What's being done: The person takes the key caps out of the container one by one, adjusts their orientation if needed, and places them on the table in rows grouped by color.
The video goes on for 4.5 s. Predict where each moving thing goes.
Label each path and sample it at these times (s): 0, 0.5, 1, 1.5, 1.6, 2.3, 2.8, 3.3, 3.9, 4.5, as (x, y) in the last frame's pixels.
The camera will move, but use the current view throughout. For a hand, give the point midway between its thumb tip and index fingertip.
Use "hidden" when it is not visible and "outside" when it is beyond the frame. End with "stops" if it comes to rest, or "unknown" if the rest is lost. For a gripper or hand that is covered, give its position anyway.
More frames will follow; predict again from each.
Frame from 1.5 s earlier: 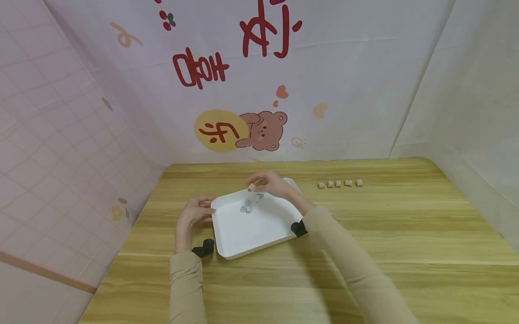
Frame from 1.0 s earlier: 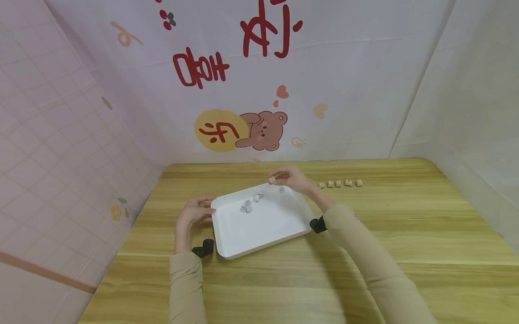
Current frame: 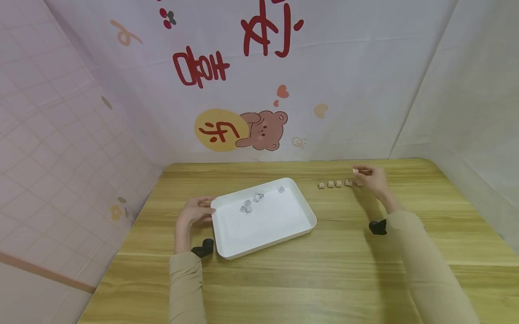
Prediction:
pink key cap: (356, 171) (368, 183) stops
white key cap: (256, 199) (256, 199) (256, 199) (256, 199) (256, 199) (256, 199) (256, 199) (258, 200) (259, 199) (274, 186)
right hand: (356, 170) (369, 181) (371, 180) (377, 174) (373, 170) (288, 169) (255, 194) (261, 201) (262, 199) (273, 188)

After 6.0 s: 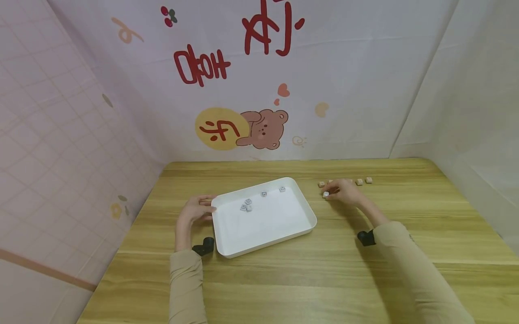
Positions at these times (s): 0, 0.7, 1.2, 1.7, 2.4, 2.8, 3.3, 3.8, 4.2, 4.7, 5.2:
white key cap: (264, 193) (264, 193) (264, 193) (264, 193) (264, 194) (264, 198) (267, 189) (272, 183) (289, 177) (318, 182) (334, 192)
right hand: (325, 196) (324, 190) (303, 177) (268, 186) (265, 197) (265, 199) (267, 190) (272, 184) (288, 178) (319, 182) (336, 193)

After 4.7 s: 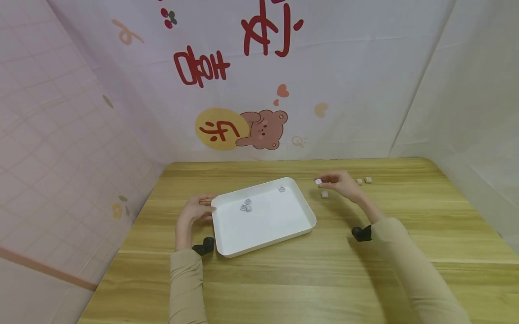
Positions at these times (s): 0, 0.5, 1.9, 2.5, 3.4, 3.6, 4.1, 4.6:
white key cap: (318, 182) (334, 192) stops
white key cap: (247, 202) (247, 202) (247, 202) (247, 202) (251, 203) (251, 200) (260, 188) (275, 181)
right hand: (319, 182) (335, 193) (302, 171) (252, 195) (252, 206) (252, 201) (259, 191) (274, 183)

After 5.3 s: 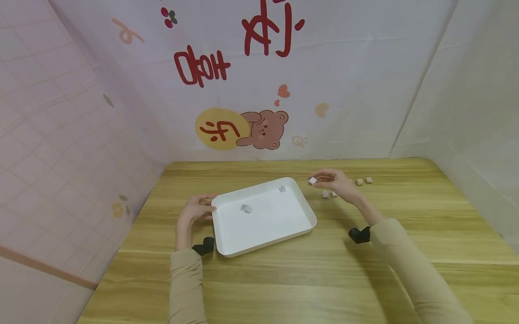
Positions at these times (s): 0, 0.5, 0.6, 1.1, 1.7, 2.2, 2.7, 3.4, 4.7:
white key cap: (312, 181) (341, 188) (344, 190) stops
white key cap: (248, 210) (248, 210) (248, 210) (248, 210) (248, 210) (248, 210) (248, 210) (248, 210) (277, 190)
right hand: (312, 181) (342, 188) (345, 190) (343, 195) (345, 188) (316, 172) (265, 186) (248, 211) (276, 193)

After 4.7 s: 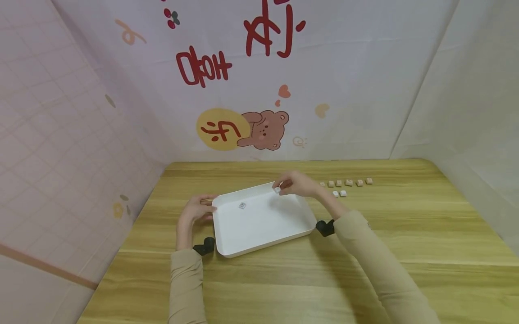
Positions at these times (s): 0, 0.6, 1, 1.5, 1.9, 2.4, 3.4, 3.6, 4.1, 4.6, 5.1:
white key cap: (277, 189) (315, 183) (343, 185) (352, 192) stops
white key cap: (242, 205) (242, 205) (242, 205) (242, 205) (242, 205) (242, 205) (245, 208) (249, 203) (271, 189) (329, 179) (361, 194)
right hand: (277, 192) (316, 185) (344, 185) (354, 192) (353, 191) (288, 176) (248, 209) (252, 205) (270, 191) (330, 181) (362, 196)

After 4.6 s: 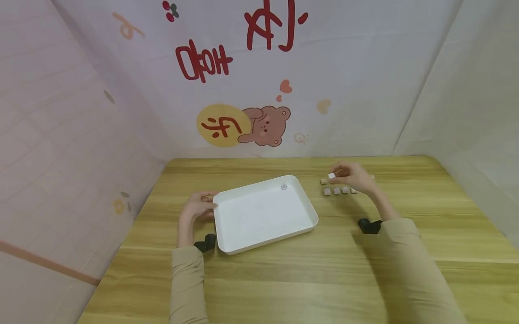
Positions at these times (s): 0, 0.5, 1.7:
white key cap: (331, 176) (364, 191) (364, 191)
right hand: (332, 178) (364, 193) (288, 189)

